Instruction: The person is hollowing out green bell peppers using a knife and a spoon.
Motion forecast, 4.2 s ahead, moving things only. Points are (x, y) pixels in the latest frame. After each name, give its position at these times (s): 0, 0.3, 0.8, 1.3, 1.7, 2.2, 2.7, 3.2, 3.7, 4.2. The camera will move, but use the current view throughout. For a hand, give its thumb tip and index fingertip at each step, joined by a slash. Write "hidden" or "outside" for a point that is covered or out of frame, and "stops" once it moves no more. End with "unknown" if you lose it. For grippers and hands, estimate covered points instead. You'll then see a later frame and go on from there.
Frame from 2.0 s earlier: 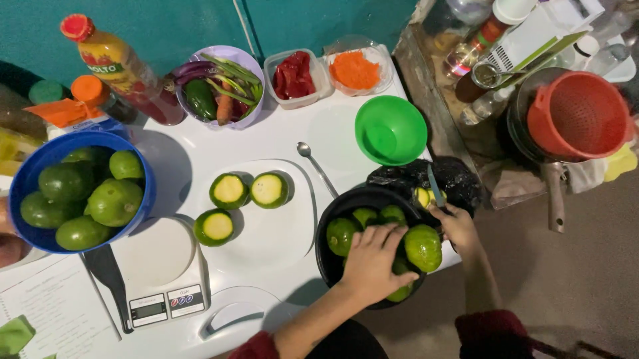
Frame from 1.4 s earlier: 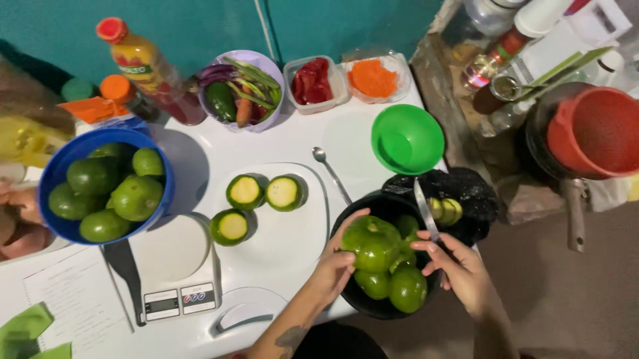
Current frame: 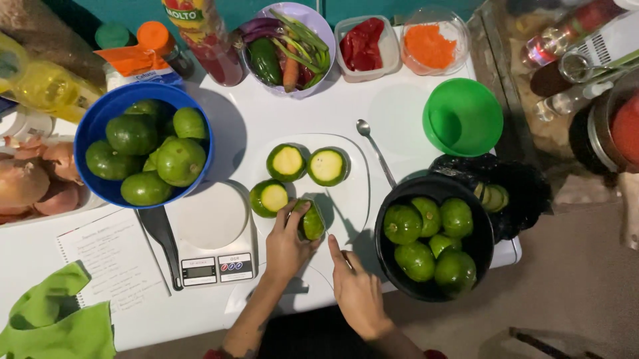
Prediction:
black-handled knife: (330, 239) (329, 237) (327, 231) (325, 225) (325, 228) (324, 227) (327, 230) (325, 225) (322, 214) (328, 223)
right hand: (336, 268)/(333, 237) (335, 262)/(331, 233) (333, 256)/(328, 228) (338, 254)/(328, 223) (329, 246)/(339, 247) (337, 249)/(340, 245) (338, 251)/(340, 245) (334, 242)/(337, 238) stops

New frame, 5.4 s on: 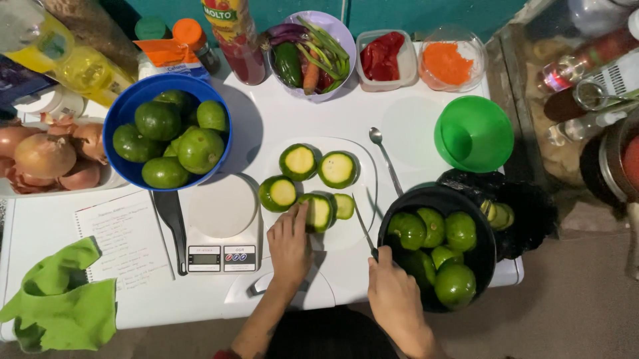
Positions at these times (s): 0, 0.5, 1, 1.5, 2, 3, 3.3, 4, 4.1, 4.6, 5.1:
black-handled knife: (367, 235) (414, 229) (535, 208) (530, 212) (454, 200) (372, 219) (358, 220) (365, 213) (366, 213) (337, 216) (332, 238)
large round green squash: (316, 212) (347, 210) stops
small round green squash: (406, 230) (406, 230) (406, 230) (411, 228) (354, 221) (324, 222) (319, 225) (337, 231) (338, 230) (319, 233) (310, 223)
round green squash slice: (343, 206) (339, 200) (506, 215) (504, 211) (504, 211) hidden hidden hidden hidden hidden hidden
left hand: (306, 237)/(304, 203) (347, 210)/(352, 198) (419, 243)/(416, 214) (397, 236)/(424, 212) (370, 227)/(342, 200) (319, 220)/(326, 216) (328, 238)/(315, 216) (341, 265)/(310, 215) (340, 263)/(323, 216) (330, 256)/(313, 215) (320, 243)/(307, 216)
right hand: (370, 262)/(380, 259) (423, 257)/(421, 249) (500, 228)/(501, 231) (513, 227)/(515, 228) (448, 222)/(441, 218) (369, 240)/(362, 241) (354, 243)/(348, 238) (367, 227)/(356, 217) (366, 226)/(355, 216) (344, 241)/(342, 225) (345, 269)/(333, 233)

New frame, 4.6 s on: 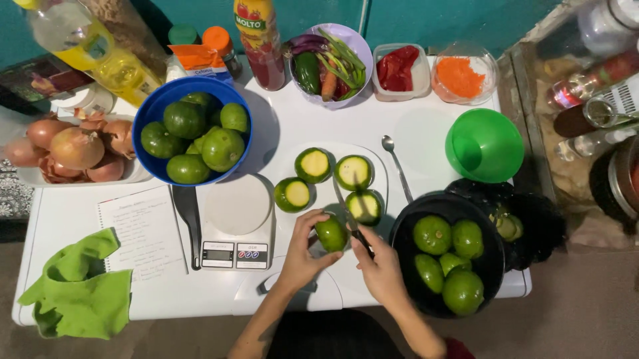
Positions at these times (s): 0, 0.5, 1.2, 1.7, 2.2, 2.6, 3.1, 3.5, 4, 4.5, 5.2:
black-handled knife: (348, 216) (342, 238) (337, 233) (337, 234) (333, 231) (335, 232) (334, 229) (336, 232) (336, 230) (336, 234) (358, 231)
small round green squash: (330, 232) (322, 222) (321, 219) (321, 222) (317, 222) (318, 222) (318, 221) (320, 221) (319, 220) (318, 221) (306, 230)
left hand: (340, 254)/(325, 214) (330, 243)/(319, 216) (334, 238)/(315, 217) (334, 242)/(315, 220) (332, 241)/(314, 220) (334, 240)/(314, 219) (334, 240)/(314, 218) (333, 240)/(315, 217) (333, 239)/(313, 216) (331, 239)/(313, 215) (313, 252)/(299, 206)
right hand: (354, 240)/(353, 225) (354, 269)/(344, 234) (348, 275)/(340, 235) (349, 272)/(338, 234) (349, 269)/(335, 229) (351, 269)/(337, 231) (349, 264)/(336, 230) (351, 265)/(338, 231) (349, 266)/(337, 230) (351, 266)/(339, 233) (373, 268)/(365, 237)

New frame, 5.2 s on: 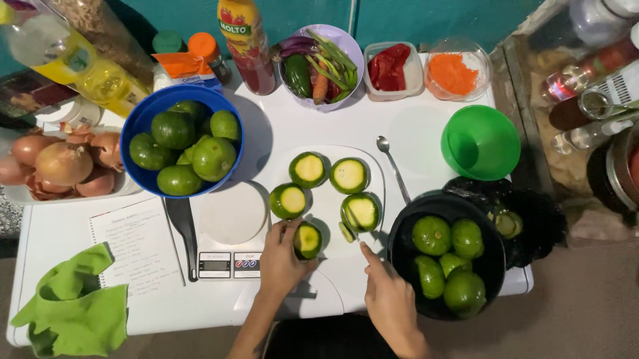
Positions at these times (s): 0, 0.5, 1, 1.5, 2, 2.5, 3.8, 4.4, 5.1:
black-handled knife: (357, 237) (382, 237) (383, 251) (501, 207) (535, 199) (366, 236) (305, 254) stops
small round green squash: (306, 239) (324, 211) stops
thin green squash slice: (346, 231) (346, 231) (342, 233) (471, 229) (507, 216) hidden hidden hidden hidden
left hand: (313, 260)/(297, 215) (334, 237)/(333, 213) (341, 236)/(331, 234) (387, 271)/(394, 258) (357, 254)/(358, 226) (372, 272)/(367, 255) (308, 271)/(294, 260) (431, 353)/(444, 329) unknown
right hand: (374, 274)/(364, 243) (390, 268)/(388, 241) (383, 275)/(395, 245) (476, 231)/(482, 224) (533, 226)/(520, 216) (371, 250)/(362, 241) (346, 289)/(345, 267) (523, 98)/(508, 94) (402, 156)/(404, 154)

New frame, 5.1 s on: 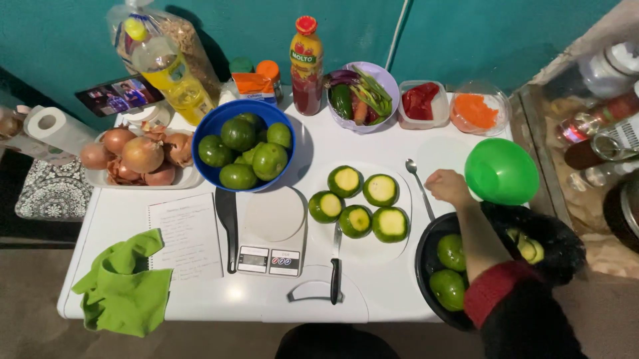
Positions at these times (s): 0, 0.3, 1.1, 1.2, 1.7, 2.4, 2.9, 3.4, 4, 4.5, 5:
long metal spoon: (420, 186) (419, 182) (548, 263) (565, 250) (543, 182) (561, 195) (564, 204) (501, 258) (521, 278) (544, 271) (530, 262)
black bowl of green squashes: (465, 271) (465, 271) (465, 271) (465, 271) (466, 274) (447, 172) (445, 171) stops
green plastic bowl: (501, 173) (501, 173) (501, 173) (501, 173) (499, 170) (518, 184) (520, 193) (526, 188) stops
black plastic bag: (539, 242) (539, 242) (539, 242) (539, 242) (539, 242) (539, 242) (539, 242) (545, 246) (514, 257) (491, 255) (502, 263)
right hand: (427, 185)/(429, 184) (415, 192)/(424, 189) (534, 271)/(533, 277) (544, 260)/(538, 263) (514, 195)/(507, 194) (534, 210)/(525, 212) (542, 216)/(534, 219) (475, 273)/(479, 264) (512, 301)/(510, 293) (527, 285)/(527, 278) (513, 277)/(507, 276)

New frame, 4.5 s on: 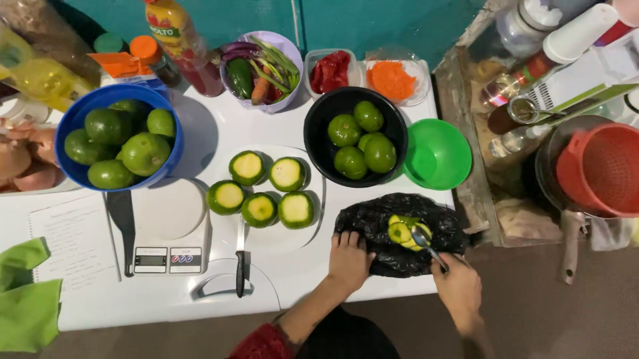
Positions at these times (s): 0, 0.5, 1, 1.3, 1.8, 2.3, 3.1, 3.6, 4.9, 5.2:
long metal spoon: (432, 251) (412, 245) (413, 238) (416, 230) (436, 228) (450, 235) (457, 246) (457, 243) (460, 236) (464, 237)
large round green squash: (297, 209) (299, 212) (397, 245) (410, 253) (404, 244) (384, 242) (397, 250) (395, 244) (411, 246) (412, 243)
left hand: (375, 257)/(363, 241) (311, 233)/(286, 193) (407, 276)/(377, 220) (416, 284)/(390, 225) (405, 252)/(388, 220) (362, 232)/(380, 227) (377, 227)/(389, 221) (382, 227)/(388, 217) (407, 228)/(412, 221) (410, 229)/(410, 218)
right hand: (436, 262)/(439, 254) (420, 256)/(416, 255) (416, 238)/(409, 241) (422, 236)/(416, 237) (440, 235)/(432, 231) (443, 240)/(442, 234) (444, 254)/(434, 240) (445, 248)/(437, 236) (442, 247)/(435, 235) (444, 243)/(442, 240)

